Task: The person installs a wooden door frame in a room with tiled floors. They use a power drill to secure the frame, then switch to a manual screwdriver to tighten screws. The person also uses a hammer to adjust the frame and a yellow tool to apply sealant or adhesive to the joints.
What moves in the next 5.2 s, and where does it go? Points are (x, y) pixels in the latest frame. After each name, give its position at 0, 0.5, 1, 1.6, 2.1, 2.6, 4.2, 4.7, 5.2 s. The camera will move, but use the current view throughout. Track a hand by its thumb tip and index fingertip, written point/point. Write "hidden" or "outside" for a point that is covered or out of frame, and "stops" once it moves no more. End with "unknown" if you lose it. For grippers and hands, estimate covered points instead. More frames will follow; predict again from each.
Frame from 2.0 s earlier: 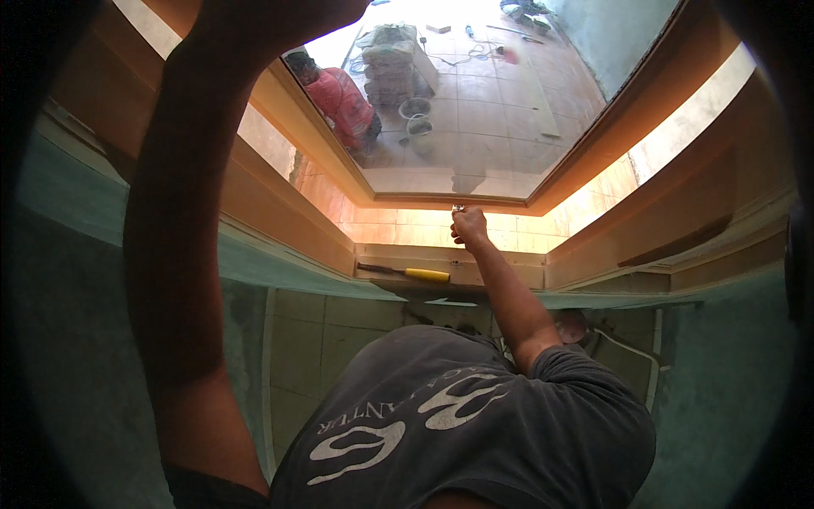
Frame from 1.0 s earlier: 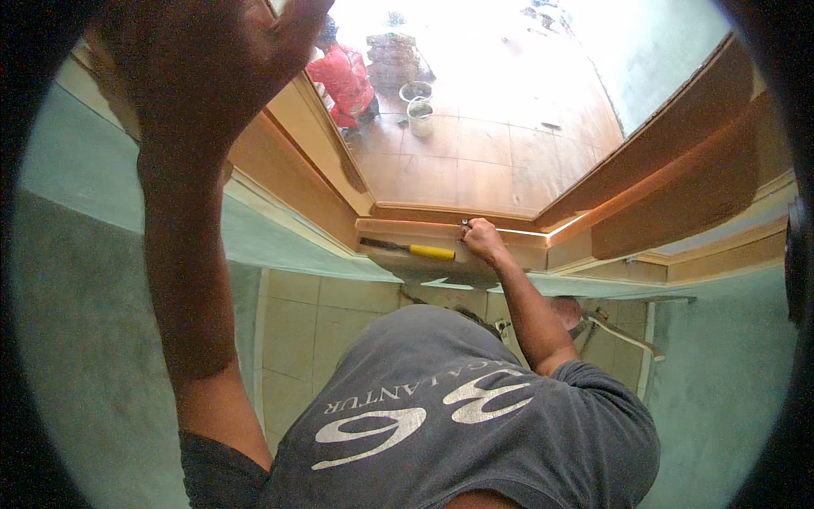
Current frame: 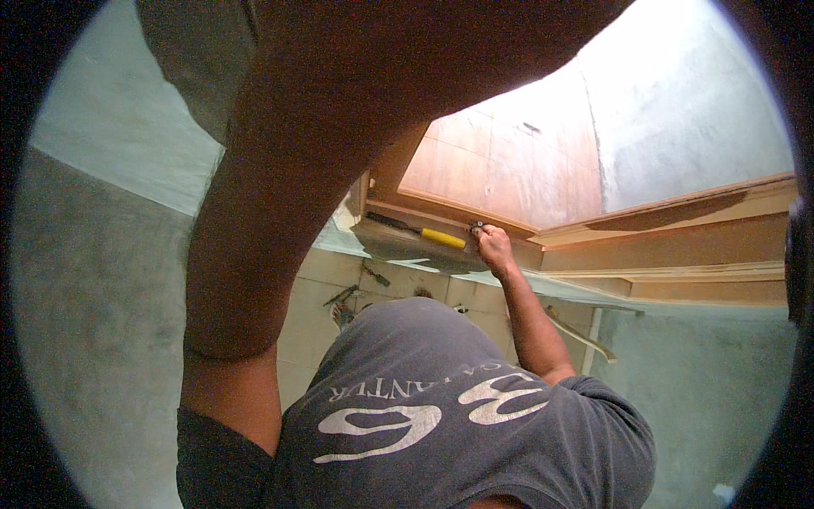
wooden-framed glass window sash: (560, 134) (556, 135) (559, 136) (562, 121) (566, 124) (563, 142) (555, 132) (587, 140) (542, 93)
left hand: outside outside outside (465, 5)/outside outside outside unknown
right hand: (477, 229)/(479, 234) (478, 232)/(479, 238) (474, 233)/(473, 241) (472, 236)/(474, 243) (471, 236)/(472, 239) (480, 256)/(478, 261) (466, 235)/(467, 241) (466, 216)/(467, 222) (512, 244)/(498, 239)

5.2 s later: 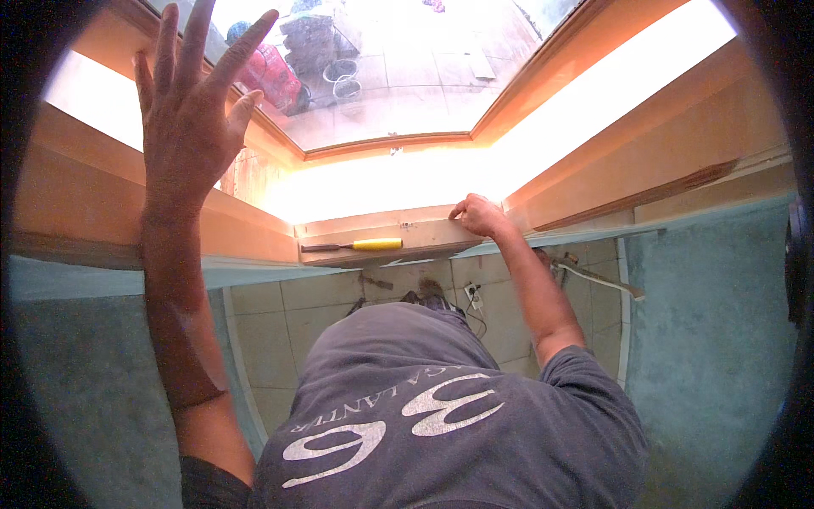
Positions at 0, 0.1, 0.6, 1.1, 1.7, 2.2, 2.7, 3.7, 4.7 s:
wooden-framed glass window sash: (382, 57) (382, 61) (374, 72) (382, 69) (382, 70) (379, 74) (386, 73) (389, 67) (384, 62)
yellow-handled chisel: (355, 246) (355, 246) (355, 246) (355, 246) (349, 246) (352, 247) (352, 223) (448, 200) (354, 247)
left hand: (252, 75)/(298, 5) (253, 77)/(300, 8) (233, 89)/(271, 21) (246, 65)/(286, 0) (241, 71)/(280, 4) (239, 88)/(284, 16) (233, 97)/(279, 19) (242, 92)/(287, 12) (244, 87)/(291, 10)
right hand: (468, 217)/(453, 217) (467, 217)/(452, 219) (495, 192)/(489, 191) (489, 194)/(485, 189) (369, 236)/(369, 228) (373, 250)/(373, 239) (375, 224)/(364, 216) (456, 214)/(460, 208) (367, 252)/(366, 245)

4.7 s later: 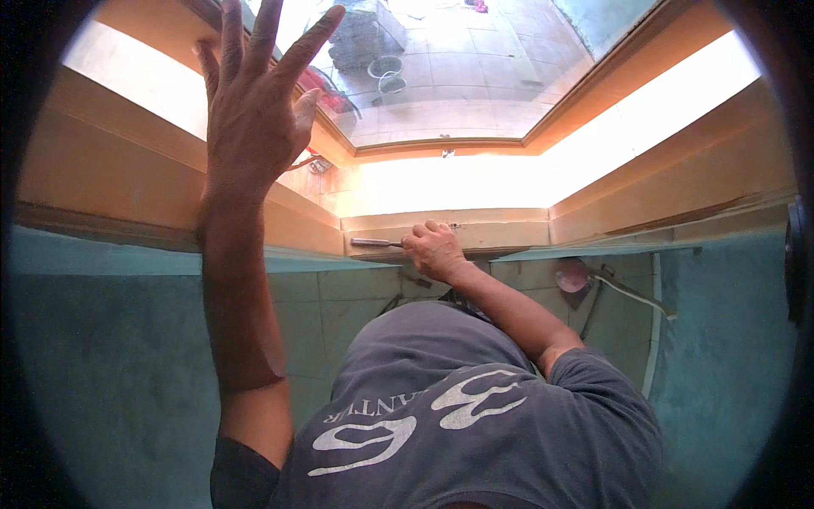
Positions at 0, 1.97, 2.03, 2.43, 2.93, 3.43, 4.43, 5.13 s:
wooden-framed glass window sash: (439, 64) (423, 62) (429, 61) (446, 68) (451, 73) (476, 77) (473, 85) (461, 85)
left hand: (298, 80)/(347, 6) (317, 70)/(362, 5) (309, 68)/(348, 5) (293, 39)/(302, 1) (301, 43)/(297, 12) (295, 132)/(293, 91) (282, 197)/(294, 158) (294, 196)/(297, 163)
right hand: (412, 250)/(411, 244) (428, 198)/(443, 194) (434, 186)/(450, 186) (443, 170)/(456, 176) (459, 197)/(465, 203) (465, 214)/(470, 217) (467, 226)/(471, 230) (460, 225)/(469, 229)

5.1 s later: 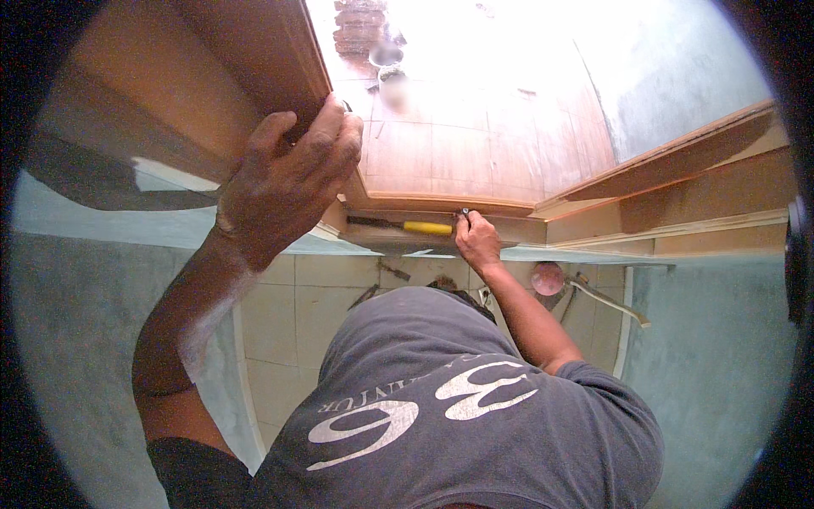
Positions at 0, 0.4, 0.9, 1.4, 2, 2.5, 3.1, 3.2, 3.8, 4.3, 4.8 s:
wooden-framed glass window sash: (496, 89) (499, 88) (499, 85) (486, 90) (473, 88) (472, 94) (472, 88) (478, 86) (489, 89) (458, 93) (450, 93)
left hand: (336, 165)/(349, 132) (334, 166)/(346, 131) (321, 166)/(335, 131) (327, 168)/(336, 139) (327, 167)/(335, 135) (326, 162)/(333, 135) (325, 165)/(333, 134) (326, 164)/(334, 134) (328, 163)/(343, 127) (317, 158)/(330, 129) (314, 149)/(329, 126)
right hand: (461, 218)/(468, 223) (463, 222)/(466, 227) (462, 225)/(468, 226) (462, 222)/(462, 220) (457, 225)/(459, 224) (455, 218)/(458, 227) (459, 219)/(463, 226) (459, 220)/(463, 227) (458, 222)/(461, 224) (456, 217)/(457, 223) (452, 218)/(450, 231)

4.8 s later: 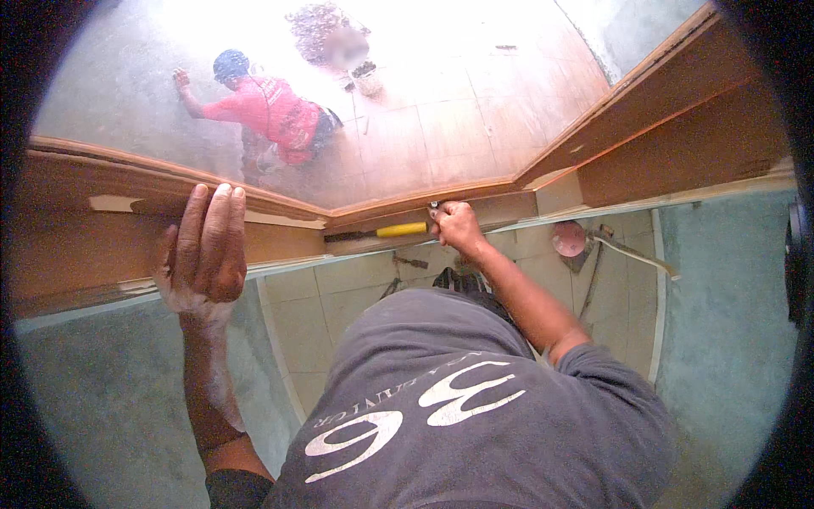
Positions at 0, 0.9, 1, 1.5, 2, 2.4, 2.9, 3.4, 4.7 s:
wooden-framed glass window sash: (369, 95) (366, 106) (371, 88) (396, 35) stops
left hand: (230, 219)/(238, 192) (228, 206)/(228, 166) (236, 197)/(240, 157) (355, 136)/(334, 86) (420, 180)/(403, 151) (486, 333)/(488, 311) (586, 302)/(584, 289) (545, 326)/(533, 320) (603, 330)/(603, 319)
right hand: (432, 211)/(434, 224) (539, 257)/(530, 256) (565, 311)/(560, 311) (460, 450)/(459, 452) (530, 421)/(525, 423) (534, 453)/(531, 454) (545, 430)/(541, 430) (615, 369)/(612, 370) (667, 444)/(666, 439)

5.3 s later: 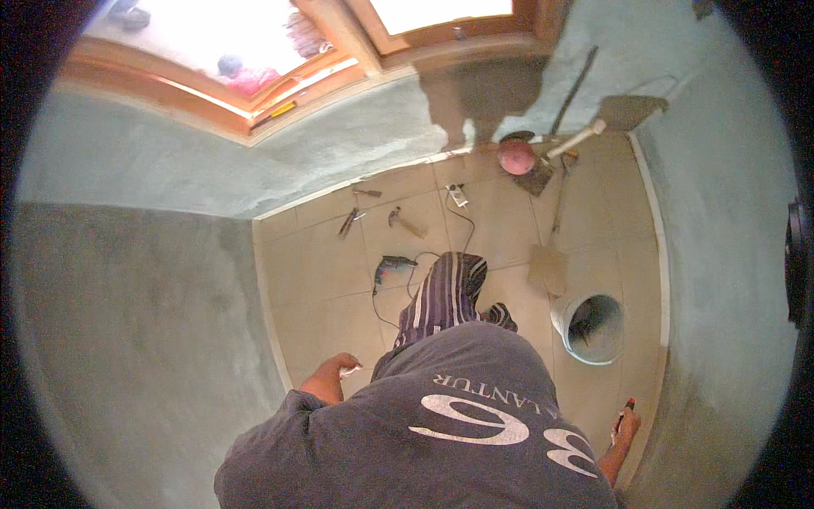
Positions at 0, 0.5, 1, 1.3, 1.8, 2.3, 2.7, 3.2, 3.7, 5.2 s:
wooden-framed glass window sash: (210, 38) (210, 38) (215, 36) (231, 28) (258, 18) (277, 13) (277, 14) (282, 14) (293, 13) (248, 36)
long screwdriver with red and black handle: (622, 420) (561, 234) (352, 98) (332, 69) (324, 69) (322, 68) (319, 68) (317, 68) (306, 63) (306, 58)
left hand: (361, 363)/(356, 361) (297, 176)/(290, 163) (283, 70)/(286, 70) (286, 63)/(289, 64) (291, 39)/(292, 41) (287, 30)/(289, 30) (285, 28)/(287, 28) (285, 29)/(286, 29) (285, 31)/(286, 31) (315, 71)/(318, 75)
right hand: (628, 407)/(627, 411) (549, 219)/(554, 204) (341, 83)/(348, 72) (321, 53)/(331, 45) (310, 52)/(319, 49) (310, 48)/(318, 44) (309, 50)/(316, 45) (307, 50)/(314, 46) (298, 44)/(300, 46) (303, 37)/(297, 46)

